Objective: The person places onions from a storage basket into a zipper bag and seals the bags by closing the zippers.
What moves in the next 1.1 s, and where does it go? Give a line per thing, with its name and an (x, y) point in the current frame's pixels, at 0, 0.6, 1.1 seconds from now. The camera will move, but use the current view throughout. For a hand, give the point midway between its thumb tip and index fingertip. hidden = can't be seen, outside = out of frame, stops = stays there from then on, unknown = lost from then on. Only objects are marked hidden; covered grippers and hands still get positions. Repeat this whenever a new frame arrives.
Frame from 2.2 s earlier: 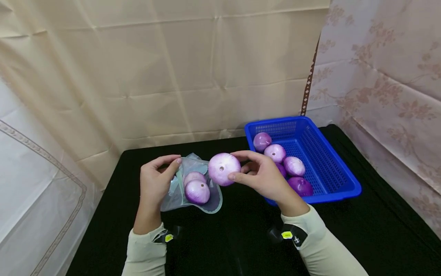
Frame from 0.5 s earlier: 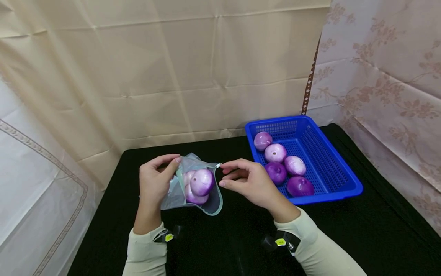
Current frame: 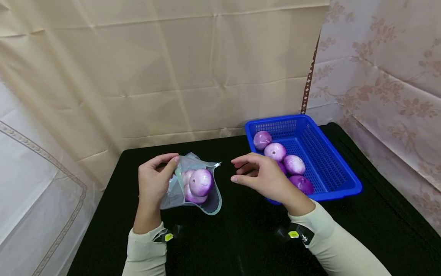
right hand: (232, 170) (259, 151) (273, 144)

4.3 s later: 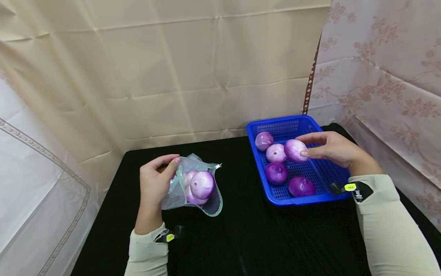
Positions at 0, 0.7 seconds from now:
pale purple onion: (296, 150) (280, 151)
right hand: (299, 147) (287, 148)

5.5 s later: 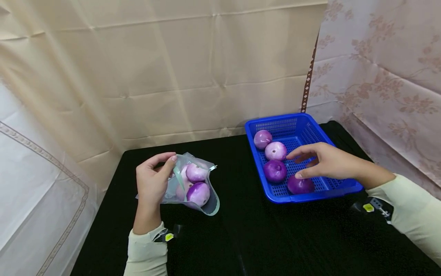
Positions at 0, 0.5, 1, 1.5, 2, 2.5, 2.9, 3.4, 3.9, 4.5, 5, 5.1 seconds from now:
dark purple onion: (300, 185) (300, 185) (300, 184) (300, 182) (301, 180) (299, 171) (297, 165) (290, 161) (270, 164) (230, 175) (206, 179) (203, 179)
right hand: (292, 166) (299, 168) (300, 179) (299, 176) (300, 173) (301, 165) (300, 160) (295, 156) (274, 158) (234, 172) (210, 176) (207, 177)

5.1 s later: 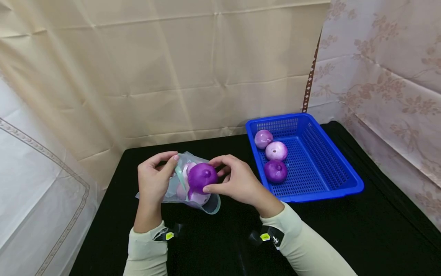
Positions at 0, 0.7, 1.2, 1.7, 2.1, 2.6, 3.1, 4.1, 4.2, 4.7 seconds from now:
pale purple onion: (199, 197) (199, 197) (199, 197) (199, 197) (199, 197) (195, 191) stops
dark purple onion: (203, 178) (195, 175) (192, 172) (192, 172) (192, 172) (189, 170) (187, 168) (180, 173) stops
right hand: (207, 177) (203, 181) (216, 177) (228, 176) (246, 170) (271, 153) (279, 156) (283, 166) stops

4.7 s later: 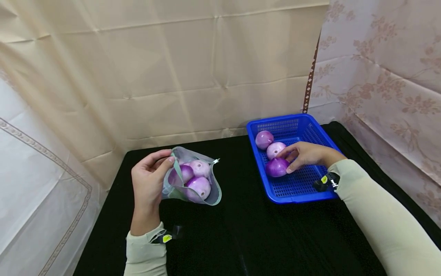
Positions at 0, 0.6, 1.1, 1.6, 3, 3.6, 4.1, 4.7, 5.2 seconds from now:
dark purple onion: (278, 167) (282, 160) (275, 159) (261, 159) (202, 177) (199, 169) stops
right hand: (282, 164) (289, 157) (281, 156) (269, 157) (209, 176) (212, 173) (216, 170) (229, 167) (248, 157)

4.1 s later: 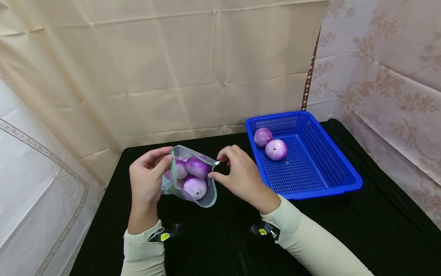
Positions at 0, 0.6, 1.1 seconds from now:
right hand: (215, 167) (228, 165) (247, 155)

